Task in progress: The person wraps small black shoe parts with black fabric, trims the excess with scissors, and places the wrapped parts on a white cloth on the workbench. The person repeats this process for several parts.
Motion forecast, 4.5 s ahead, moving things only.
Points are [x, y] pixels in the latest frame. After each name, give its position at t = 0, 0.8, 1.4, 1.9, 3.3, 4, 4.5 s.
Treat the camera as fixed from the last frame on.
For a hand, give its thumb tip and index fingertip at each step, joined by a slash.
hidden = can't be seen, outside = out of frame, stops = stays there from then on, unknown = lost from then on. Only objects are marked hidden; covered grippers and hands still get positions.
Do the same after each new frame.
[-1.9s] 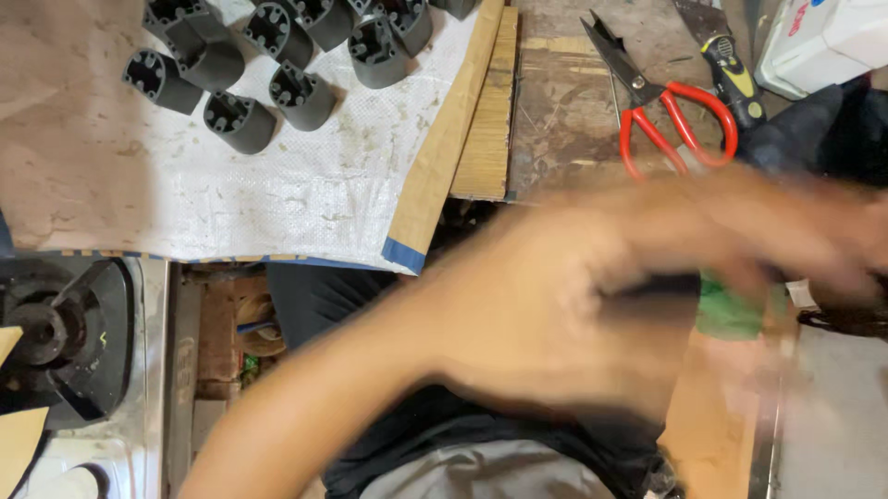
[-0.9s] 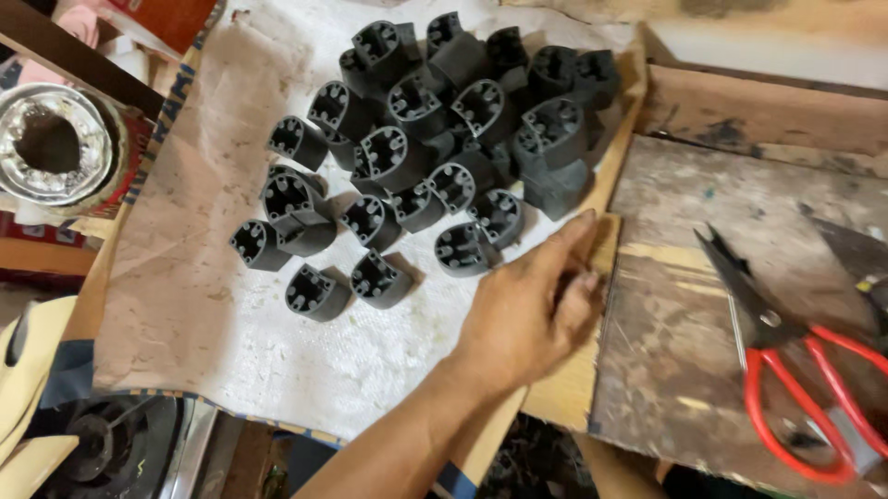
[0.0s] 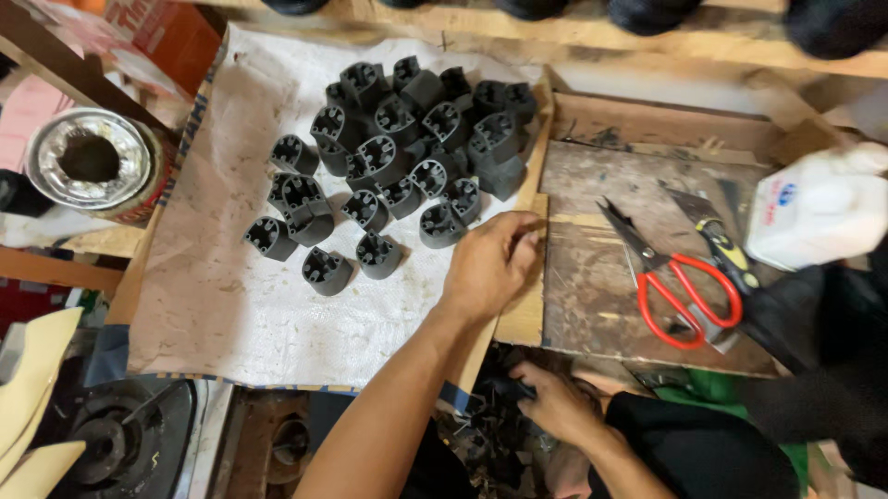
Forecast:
red-handled scissors: [662, 272] [662, 272] [643, 261] [655, 273] [613, 396] [626, 353] [629, 287]
black fabric piece: [511, 390] [581, 374] [534, 326] [532, 324] [542, 351] [541, 363] [595, 379]
left hand: [532, 236]/[536, 216] [570, 363]/[586, 333] [543, 319]/[549, 316] [548, 309]/[554, 309] [557, 330]/[564, 329] [564, 346]/[565, 346] [611, 409]/[622, 385]
right hand: [516, 404]/[510, 366] [631, 351]/[616, 328] [655, 304]/[676, 273] [669, 330]/[660, 298] [605, 414]/[603, 416] [606, 368]/[603, 359] [605, 352]/[583, 325]

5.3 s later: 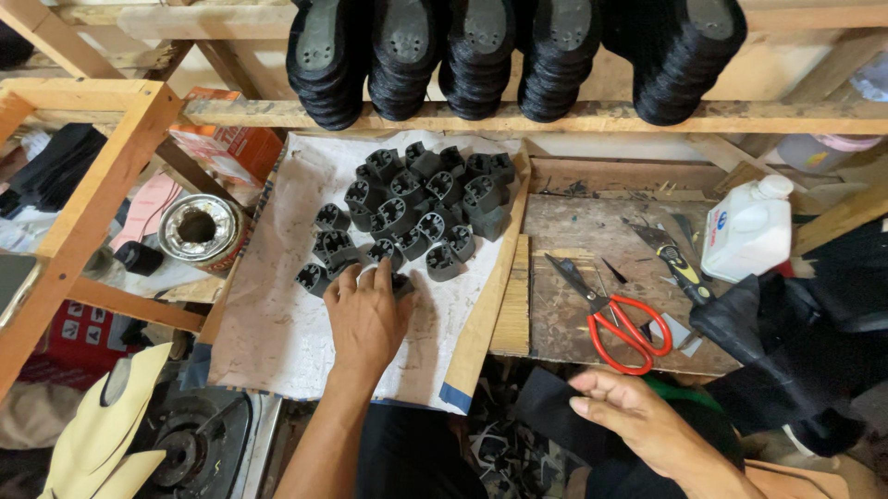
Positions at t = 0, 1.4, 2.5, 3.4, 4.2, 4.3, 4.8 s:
black fabric piece: [559, 413] [573, 429] [560, 429] [564, 418] [562, 410] [562, 409] [569, 411]
black plastic heel block: [398, 286] [527, 391] [535, 389] [513, 373] [523, 387] stops
left hand: [410, 299]/[386, 258] [517, 403]/[523, 365] [524, 396]/[528, 366] [509, 387]/[507, 349] [524, 403]/[523, 369] [524, 403]/[524, 370] [538, 407]/[530, 367]
right hand: [578, 406]/[568, 396] [561, 406]/[560, 408] [570, 424]/[569, 420] [561, 402]/[562, 395] [553, 391]/[557, 389] stops

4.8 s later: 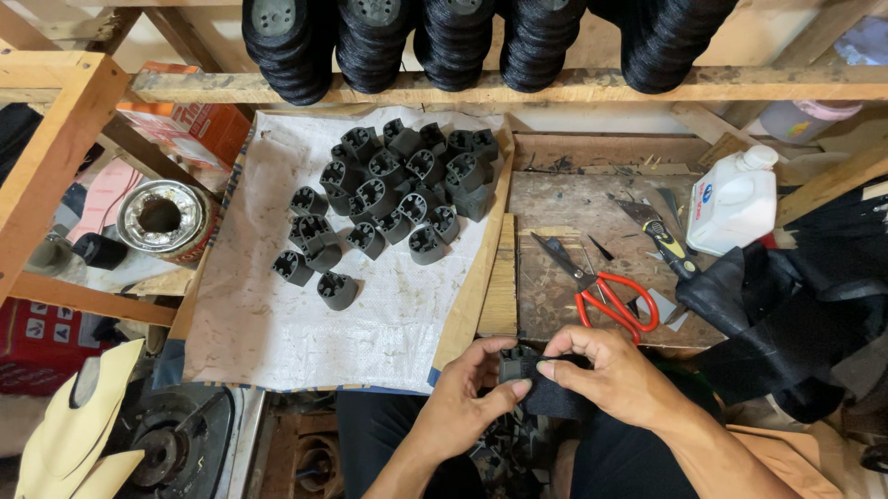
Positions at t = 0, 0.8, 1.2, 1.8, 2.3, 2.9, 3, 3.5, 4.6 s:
black fabric piece: [558, 390] [559, 396] [558, 413] [548, 412] [546, 422] [538, 433] [537, 429] [545, 427] [552, 430]
black plastic heel block: [518, 367] [515, 367] [513, 392] [525, 389] [518, 393] [526, 414] [527, 410] stops
left hand: [527, 388]/[518, 347] [527, 384]/[508, 339] [517, 403]/[521, 363] [533, 415]/[530, 363] [515, 423]/[512, 369] [515, 439]/[527, 385] [512, 433]/[528, 380] [525, 428]/[530, 391] [532, 420]/[531, 396]
right hand: [545, 369]/[548, 367] [551, 392]/[549, 378] [562, 392]/[567, 387] [554, 392]/[558, 386] [579, 409]/[586, 398] [556, 402]/[559, 403] [554, 401]/[558, 403] [548, 406]/[554, 401] [552, 397]/[556, 386]

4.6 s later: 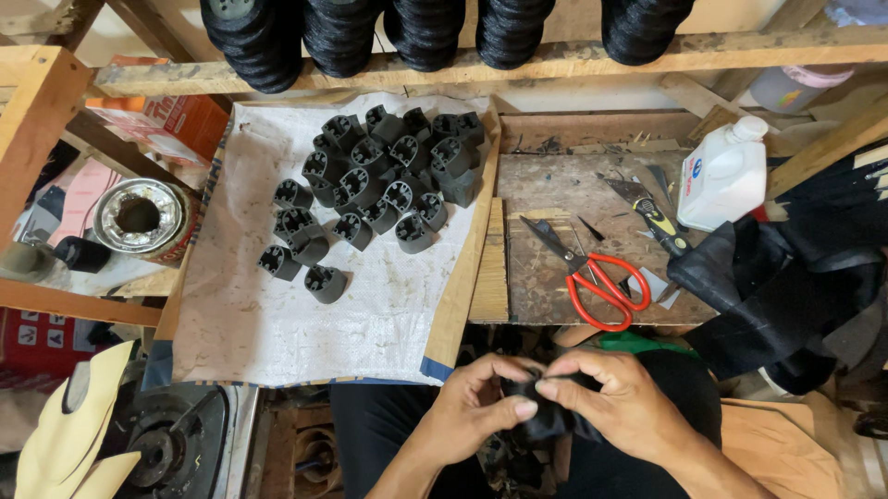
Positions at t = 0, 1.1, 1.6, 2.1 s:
black fabric piece: [547, 413] [536, 393] [524, 409] [541, 416]
left hand: [527, 404]/[525, 380] [520, 416]/[513, 379] [531, 441]/[523, 395] [536, 442]/[526, 388]
right hand: [546, 381]/[550, 369] [563, 410]/[562, 361] [547, 427]/[539, 380] [552, 437]/[539, 375]

